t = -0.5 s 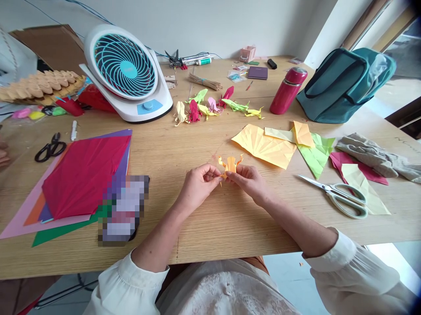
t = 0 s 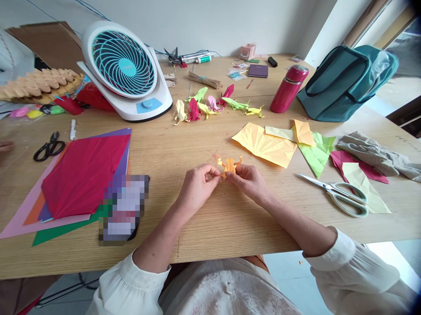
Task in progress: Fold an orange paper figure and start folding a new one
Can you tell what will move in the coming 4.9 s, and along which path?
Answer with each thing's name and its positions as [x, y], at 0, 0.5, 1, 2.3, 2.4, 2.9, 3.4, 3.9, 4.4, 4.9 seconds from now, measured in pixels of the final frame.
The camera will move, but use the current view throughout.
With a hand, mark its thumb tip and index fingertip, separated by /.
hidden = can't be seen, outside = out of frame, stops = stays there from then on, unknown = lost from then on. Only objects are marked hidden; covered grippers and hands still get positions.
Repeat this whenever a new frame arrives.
small orange origami figure: [229, 166] [230, 165] [232, 163] [241, 165] [242, 165] [243, 165] [243, 166] [241, 168] [232, 166] [233, 165]
left hand: [218, 177]/[219, 178] [223, 175]/[219, 180] [224, 175]/[221, 179] [222, 179]/[225, 179] [220, 178]/[224, 179] [222, 173]/[223, 171] [222, 174]/[222, 171] [221, 174]/[220, 164] stops
right hand: [222, 173]/[227, 181] [223, 172]/[225, 179] [224, 171]/[227, 178] [225, 171]/[229, 175] [226, 170]/[231, 175] [227, 170]/[229, 174] [225, 171]/[228, 174] [228, 166]/[226, 173] [232, 163]/[228, 172] [232, 163]/[233, 175]

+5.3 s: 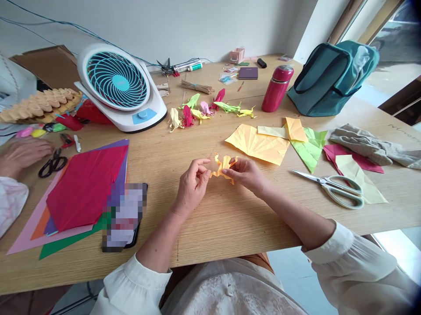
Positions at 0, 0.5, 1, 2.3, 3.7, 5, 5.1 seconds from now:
small orange origami figure: [225, 166] [218, 172] [216, 178] [214, 175] [213, 167] stops
left hand: [209, 171]/[210, 164] [215, 174]/[212, 177] [211, 178]/[208, 183] [211, 188]/[209, 188] [213, 182]/[209, 181] [205, 176]/[205, 178] [206, 177]/[207, 179]
right hand: [220, 170]/[224, 171] [220, 177]/[217, 166] [223, 178]/[218, 162] [228, 185]/[224, 182] [224, 182]/[222, 177] [225, 171]/[224, 170] [222, 174]/[221, 169]

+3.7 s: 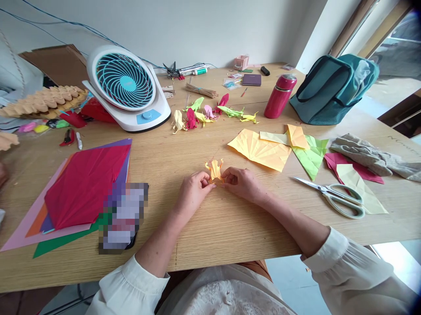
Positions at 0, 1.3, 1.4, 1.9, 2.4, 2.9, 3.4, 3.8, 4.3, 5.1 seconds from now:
small orange origami figure: [215, 171] [214, 170] [213, 171] [212, 170] [196, 152] stops
creased orange paper sheet: [261, 150] [261, 150] [261, 150] [261, 150] [261, 150] [261, 150] [261, 145] [242, 151] [231, 175] [229, 194]
left hand: [214, 185]/[210, 184] [207, 179]/[207, 181] [208, 180]/[208, 181] [206, 177]/[209, 178] [192, 170]/[196, 169] [197, 175]/[202, 172] [205, 176]/[210, 176] [203, 176]/[204, 162] [205, 186]/[219, 184] [206, 212]/[220, 204]
right hand: [225, 186]/[223, 181] [227, 175]/[226, 174] [224, 178]/[223, 172] [220, 173]/[217, 169] [205, 153]/[203, 150] [250, 155]/[249, 146] [261, 160]/[258, 159] [254, 164]/[248, 167] [244, 191]/[239, 194] [256, 210]/[236, 201]

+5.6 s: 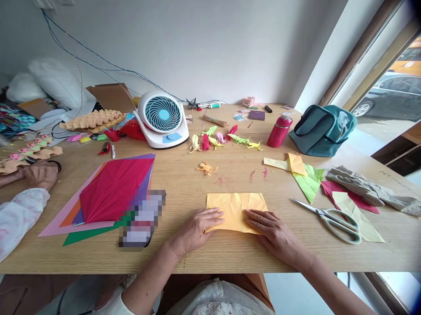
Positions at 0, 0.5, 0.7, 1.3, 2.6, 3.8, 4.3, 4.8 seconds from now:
left hand: [216, 228]/[227, 222] [211, 229]/[225, 224] [212, 230]/[224, 226] [211, 210]/[207, 216] [207, 208]/[204, 213] [206, 207]/[206, 212] [206, 208]/[205, 211] [205, 208]/[210, 199]
right hand: [260, 231]/[243, 221] [266, 238]/[247, 226] [267, 238]/[249, 228] [259, 210]/[268, 222] [260, 206]/[263, 206] [259, 207]/[263, 206] [260, 206]/[263, 203] [265, 206]/[264, 207]

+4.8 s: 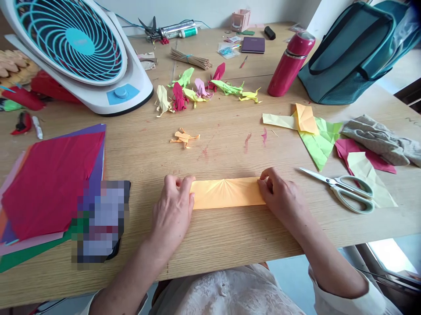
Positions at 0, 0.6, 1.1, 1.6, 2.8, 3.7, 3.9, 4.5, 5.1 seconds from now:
creased orange paper sheet: [227, 192] [229, 192] [229, 192] [230, 191] [219, 185] [214, 188] [215, 186] stops
left hand: [187, 194]/[192, 182] [198, 198]/[224, 189] [227, 207]/[228, 187] [231, 209]/[232, 187] [228, 207]/[234, 209] [219, 204]/[213, 215] [216, 192]/[204, 205] [213, 186]/[207, 195] [213, 185]/[208, 190]
right hand: [263, 182]/[262, 182] [263, 181]/[261, 182] [264, 181]/[262, 181] [263, 181]/[263, 176] [257, 210]/[250, 210] [262, 201]/[256, 203] [265, 196]/[261, 198] [260, 192]/[264, 199] [260, 197]/[263, 199]

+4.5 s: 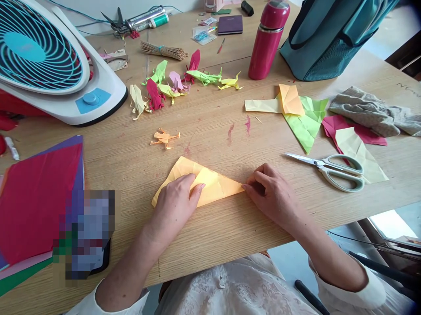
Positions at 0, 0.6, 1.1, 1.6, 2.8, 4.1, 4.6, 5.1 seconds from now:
creased orange paper sheet: [199, 184] [200, 184] [198, 186] [194, 186] [188, 192] [186, 213] stops
left hand: [198, 185]/[192, 195] [198, 184]/[194, 190] [197, 184]/[194, 192] [192, 182]/[190, 190] [210, 190]/[208, 168] [202, 182]/[192, 194] stops
right hand: [246, 185]/[251, 191] [246, 189]/[249, 191] [245, 191]/[249, 196] [224, 186]/[236, 189] [208, 186]/[210, 183] [208, 177]/[208, 165] [208, 174]/[215, 177] [210, 167]/[214, 176]

